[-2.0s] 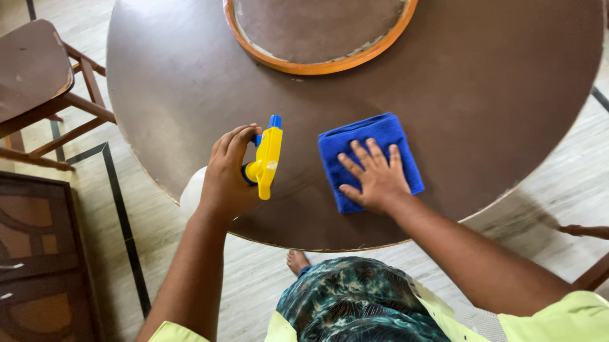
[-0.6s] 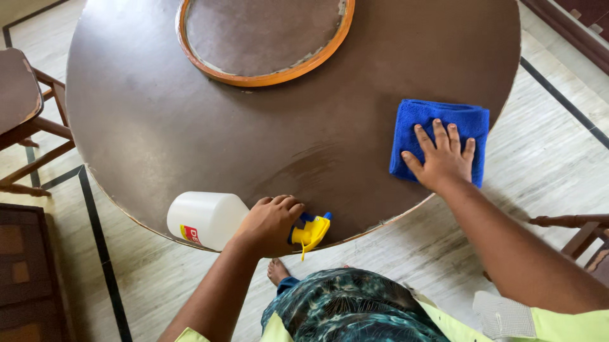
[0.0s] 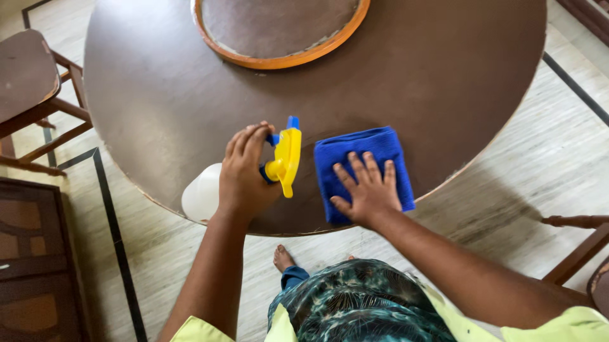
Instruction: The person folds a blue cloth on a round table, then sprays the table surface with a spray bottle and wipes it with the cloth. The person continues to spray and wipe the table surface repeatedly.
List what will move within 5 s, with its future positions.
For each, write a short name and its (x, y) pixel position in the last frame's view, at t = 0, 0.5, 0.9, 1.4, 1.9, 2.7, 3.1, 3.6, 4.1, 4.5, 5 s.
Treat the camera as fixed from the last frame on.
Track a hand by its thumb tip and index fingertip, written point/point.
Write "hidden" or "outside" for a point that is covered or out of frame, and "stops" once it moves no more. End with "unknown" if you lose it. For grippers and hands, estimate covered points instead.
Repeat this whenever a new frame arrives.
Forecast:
folded blue cloth: (364, 175) (326, 202) (384, 181) (466, 136) (440, 137) (336, 203) (384, 138) (443, 140) (345, 188) (354, 207) (406, 174)
white spray bottle with yellow nozzle: (230, 182) (224, 184) (224, 185) (227, 188) (233, 193) (243, 183) (232, 186) (232, 180) (240, 182) (247, 184) (249, 189)
left hand: (283, 173)/(269, 129) (275, 170)/(259, 125) (280, 179)/(267, 131) (289, 194)/(286, 148) (302, 200)/(298, 169) (300, 188)/(301, 143) (294, 189)/(294, 141) (295, 186)/(300, 145) (300, 181)/(301, 138) (307, 186)/(309, 141) (312, 194)/(312, 147)
right hand: (334, 198)/(339, 164) (307, 241)/(297, 204) (375, 221)/(358, 194) (443, 161)/(440, 132) (406, 153)/(412, 126) (307, 232)/(305, 202) (350, 154)/(357, 128) (402, 142)/(417, 120) (308, 217)/(315, 183) (321, 241)/(322, 202) (374, 201)/(378, 165)

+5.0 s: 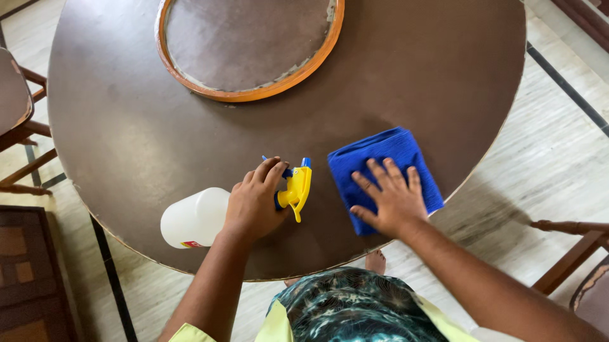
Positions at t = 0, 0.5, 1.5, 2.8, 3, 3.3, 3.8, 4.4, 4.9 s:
folded blue cloth: (384, 180) (424, 134) (362, 159) (303, 170) (302, 167) (300, 149) (319, 136) (363, 101) (347, 114)
white spray bottle with yellow nozzle: (223, 212) (220, 217) (214, 219) (192, 214) (191, 215) (193, 216) (189, 216) (190, 211) (191, 210)
left hand: (288, 209)/(283, 163) (283, 215)/(279, 170) (273, 210)/(268, 178) (256, 200)/(245, 158) (255, 201)/(243, 159) (259, 202)/(246, 161) (258, 205)/(247, 162) (258, 201)/(248, 164) (259, 203)/(254, 178)
right hand: (354, 210)/(356, 172) (385, 160)/(393, 126) (339, 192)/(335, 158) (281, 206)/(276, 173) (280, 202)/(275, 169) (275, 173)/(276, 141) (295, 150)/(295, 115) (346, 107)/(343, 90) (328, 126)/(333, 97)

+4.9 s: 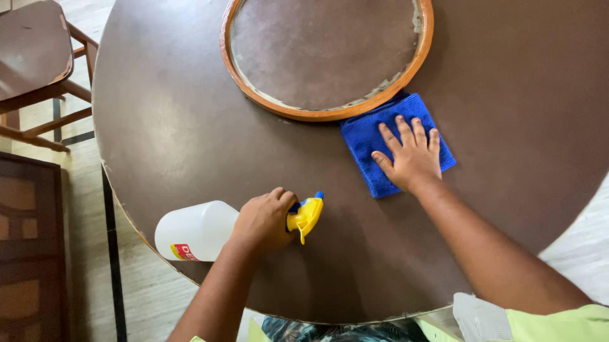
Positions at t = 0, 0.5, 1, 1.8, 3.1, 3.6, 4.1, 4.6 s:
folded blue cloth: (397, 144) (388, 160) (385, 165) (385, 169) (401, 173) (455, 156) (444, 155) (357, 164)
white spray bottle with yellow nozzle: (226, 228) (192, 204) (234, 211) (251, 256) (248, 228) (227, 255) (227, 259) (217, 232)
left hand: (296, 228)/(293, 201) (172, 176)/(140, 133) (217, 182)/(196, 141) (269, 209)/(271, 196) (255, 204)/(250, 157) (293, 242)/(287, 221) (299, 243)/(291, 206) (288, 250)/(296, 209)
right hand: (375, 154)/(384, 124) (366, 171)/(372, 140) (365, 177)/(368, 147) (365, 181)/(368, 150) (383, 184)/(387, 154) (432, 163)/(443, 135) (418, 163)/(434, 134) (338, 179)/(344, 146)

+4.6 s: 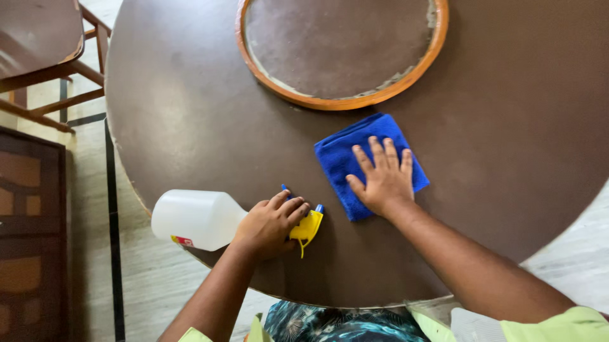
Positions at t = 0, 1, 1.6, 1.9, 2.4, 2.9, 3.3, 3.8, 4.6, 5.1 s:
folded blue cloth: (371, 165) (331, 149) (443, 155) (483, 167) (482, 179) (469, 184) (399, 215) (438, 216) (389, 241) (385, 244)
white spray bottle with yellow nozzle: (226, 221) (239, 202) (244, 223) (247, 239) (249, 241) (251, 251) (259, 254) (248, 248) (243, 250) (239, 257)
left hand: (295, 245)/(306, 205) (301, 232)/(314, 195) (310, 245)/(321, 206) (315, 259)/(322, 223) (324, 267)/(327, 218) (331, 289)/(330, 230) (343, 290)/(329, 245) (330, 286)/(320, 242) (326, 292)/(317, 244) (326, 290)/(310, 248)
right hand: (350, 178)/(359, 146) (314, 163)/(316, 132) (417, 159)/(435, 132) (456, 171)/(476, 144) (457, 183)/(474, 154) (441, 189)/(458, 161) (376, 224)/(387, 192) (413, 221)/(427, 191) (364, 248)/(380, 217) (367, 256)/(375, 222)

